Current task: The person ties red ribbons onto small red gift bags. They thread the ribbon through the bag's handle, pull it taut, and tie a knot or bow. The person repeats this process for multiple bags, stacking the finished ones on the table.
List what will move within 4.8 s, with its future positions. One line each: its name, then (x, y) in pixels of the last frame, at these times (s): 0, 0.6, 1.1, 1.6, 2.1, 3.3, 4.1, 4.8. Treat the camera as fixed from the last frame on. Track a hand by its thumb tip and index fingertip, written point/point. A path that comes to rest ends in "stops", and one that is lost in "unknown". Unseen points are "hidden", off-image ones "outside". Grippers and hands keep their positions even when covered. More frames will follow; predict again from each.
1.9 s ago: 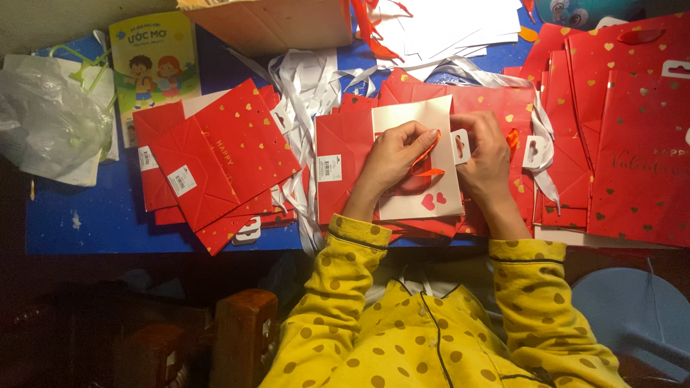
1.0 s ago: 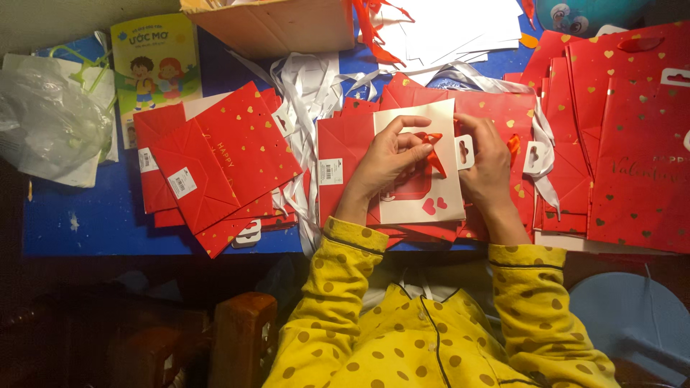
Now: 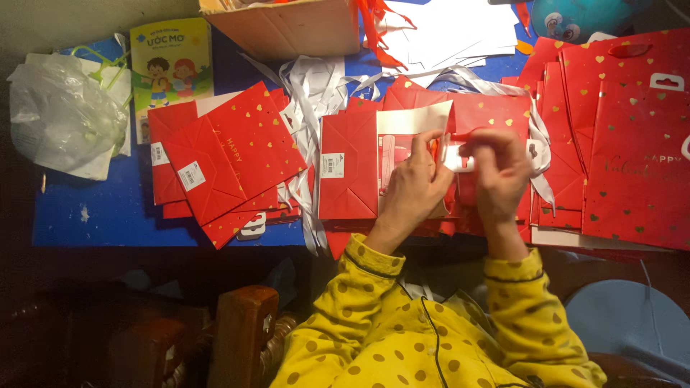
cream and red gift bag with picture: (388, 163) (398, 145) (403, 142) (405, 151) (393, 155) (438, 138) (471, 130) (471, 130)
red Happy Valentine's gift bag with gold hearts: (233, 153) (233, 153) (233, 153) (233, 153) (233, 153) (233, 153) (209, 143) (393, 156)
red ribbon handle: (437, 149) (440, 147) (435, 142) (439, 153) (441, 166) (499, 141) (496, 152) (496, 152)
left hand: (446, 166)/(435, 132) (433, 187)/(447, 139) (423, 188)/(433, 141) (430, 195)/(439, 154) (441, 234)/(429, 163) (411, 177)/(410, 157) (253, 139)/(248, 133) (417, 193)/(417, 177)
right hand: (478, 143)/(476, 136) (429, 192)/(428, 193) (458, 189)/(448, 175) (453, 214)/(444, 190) (479, 189)/(480, 172) (449, 185)/(459, 149) (366, 206)/(364, 176) (480, 172)/(513, 137)

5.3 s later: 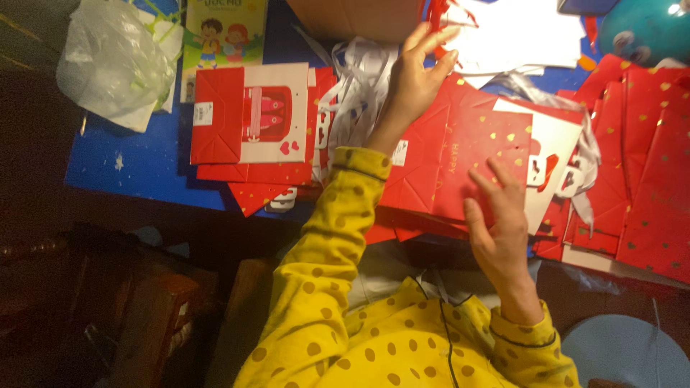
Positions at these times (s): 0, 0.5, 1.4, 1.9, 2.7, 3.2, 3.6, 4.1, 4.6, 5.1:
red satin ribbon: (440, 27) (484, 50) (453, 150) (452, 161) (445, 161) (462, 166) (492, 259) (531, 249) (510, 221) (490, 194)
red satin ribbon: (437, 19) (467, 26) (422, 115) (413, 122) (412, 123) (420, 129) (437, 113) stops
left hand: (462, 43)/(462, 14) (480, 45)/(508, 22) (437, 151)/(456, 129) (437, 165)/(447, 146) (431, 170)/(442, 150) (429, 170)/(438, 147) (456, 168)/(449, 140) (534, 186)/(531, 159) (506, 189)/(494, 169) (504, 194)/(489, 166)
right hand: (469, 200)/(474, 172) (502, 186)/(503, 162) (518, 177)/(495, 164) (482, 196)/(467, 179) (520, 189)/(495, 162) (566, 195)/(554, 178) (658, 264)/(651, 279) (572, 181)/(567, 169) (543, 179)/(547, 175) (526, 179)/(530, 171)

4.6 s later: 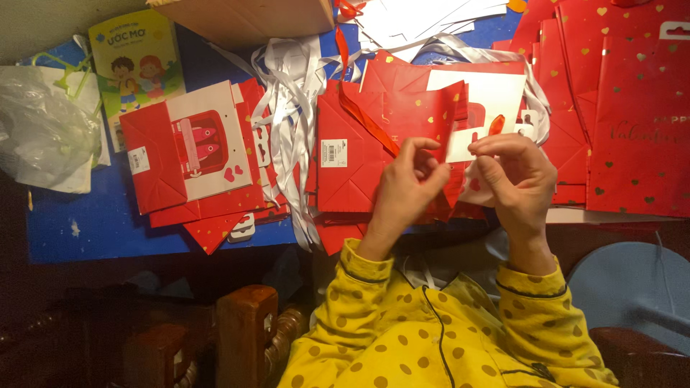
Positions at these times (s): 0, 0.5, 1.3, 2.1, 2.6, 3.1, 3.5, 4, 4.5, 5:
red satin ribbon: (476, 188) (449, 166) (436, 173) (428, 166) (424, 165) (426, 163) (422, 168) (416, 158) (411, 149) (397, 147)
left hand: (449, 170)/(435, 150) (449, 177)/(428, 148) (429, 176)/(433, 166) (432, 172)/(424, 143) (421, 161)/(417, 157) (422, 165)/(423, 160) (430, 174)/(427, 167) (430, 172)/(429, 165) (423, 163)/(418, 163) (418, 159)/(418, 162)
right hand: (481, 155)/(483, 150) (464, 158)/(465, 149) (443, 177)/(446, 170) stops

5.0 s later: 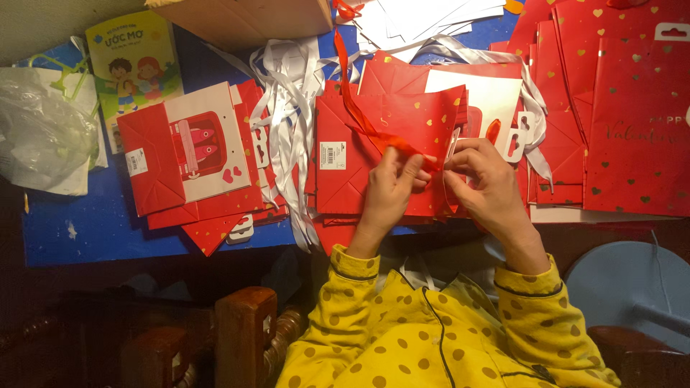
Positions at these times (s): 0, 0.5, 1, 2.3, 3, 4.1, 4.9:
red Happy Valentine's gift bag with gold hearts: (390, 151) (390, 152) (391, 154) (390, 153) (398, 155) (402, 158) (402, 158)
red satin ribbon: (401, 147) (399, 147) (397, 151) (382, 151) (380, 173) (430, 224) (448, 228)
left hand: (422, 158)/(422, 161) (430, 168)/(419, 173) (434, 173)/(418, 178) (389, 154)/(397, 148) (325, 153)/(327, 139) (410, 155)/(416, 133) (449, 142)/(458, 132)
right hand: (448, 175)/(449, 165) (447, 175)/(448, 166) (447, 177)/(448, 167) (453, 167)/(449, 164) (461, 179)/(468, 159) unknown

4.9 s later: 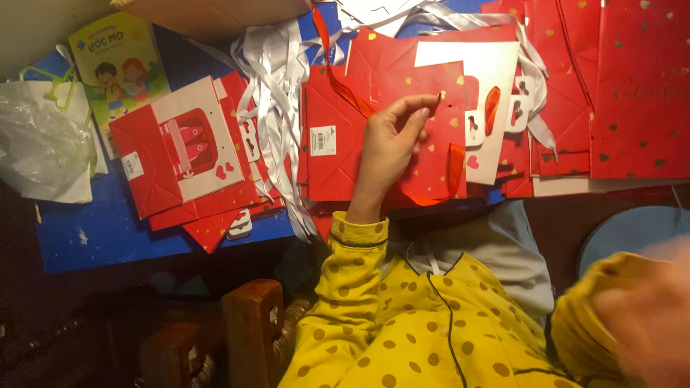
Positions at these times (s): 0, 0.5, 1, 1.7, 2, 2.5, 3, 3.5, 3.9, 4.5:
red satin ribbon: (431, 200) (424, 188) (414, 188) (411, 190) (408, 190) (400, 174) (398, 159) (402, 150) (398, 148) (398, 137)
left hand: (426, 110)/(436, 99) (430, 102)/(437, 97) (421, 97)/(428, 95) (420, 91)/(419, 90) (420, 87)/(420, 81) (404, 86)/(409, 81) (400, 90)/(406, 83) (396, 89)/(407, 84) (393, 90)/(404, 84) (391, 91)/(400, 83)
right hand: (626, 342)/(641, 342) (466, 111)/(465, 89) (462, 76)/(449, 66) (437, 99)/(440, 88) (434, 103)/(438, 89) (457, 91)/(456, 86) (461, 90)/(457, 71) (452, 85)/(454, 87) (440, 100)/(441, 92) (436, 99)/(440, 92)

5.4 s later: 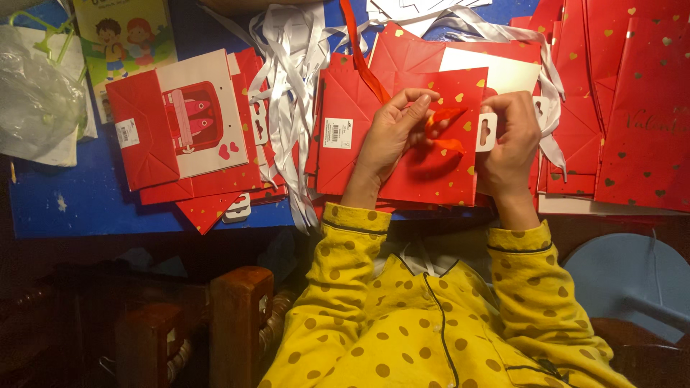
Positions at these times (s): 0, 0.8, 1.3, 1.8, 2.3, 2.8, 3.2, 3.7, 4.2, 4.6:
red Happy Valentine's gift bag with gold hearts: (400, 135) (399, 135) (401, 154) (401, 158) (407, 153) (417, 157) (418, 163) (418, 167) (423, 179) (438, 114)
red satin ribbon: (440, 135) (452, 132) (469, 148) (492, 130) (514, 131) (461, 148) (459, 156) (463, 187) (482, 190) hidden
red satin ribbon: (360, 65) (360, 65) (360, 65) (360, 65) (360, 65) (360, 65) (360, 65) (360, 65) (349, 112) (298, 128)
left hand: (423, 99)/(436, 97) (430, 105)/(437, 98) (500, 173)/(469, 124) (468, 159)/(476, 120) (476, 176)/(472, 141) (457, 201)/(462, 165) (456, 196)/(461, 167) (362, 138)/(380, 116) (382, 188)/(384, 179) (248, 248)/(240, 244)
right hand: (477, 111)/(484, 111) (511, 97)/(505, 101) (539, 110)/(532, 109) (540, 117)/(532, 115) (541, 131)/(537, 131) (447, 192)/(449, 187) (491, 175)/(556, 131) (491, 175)/(487, 163) (493, 183)/(496, 167) (506, 161)/(508, 160)

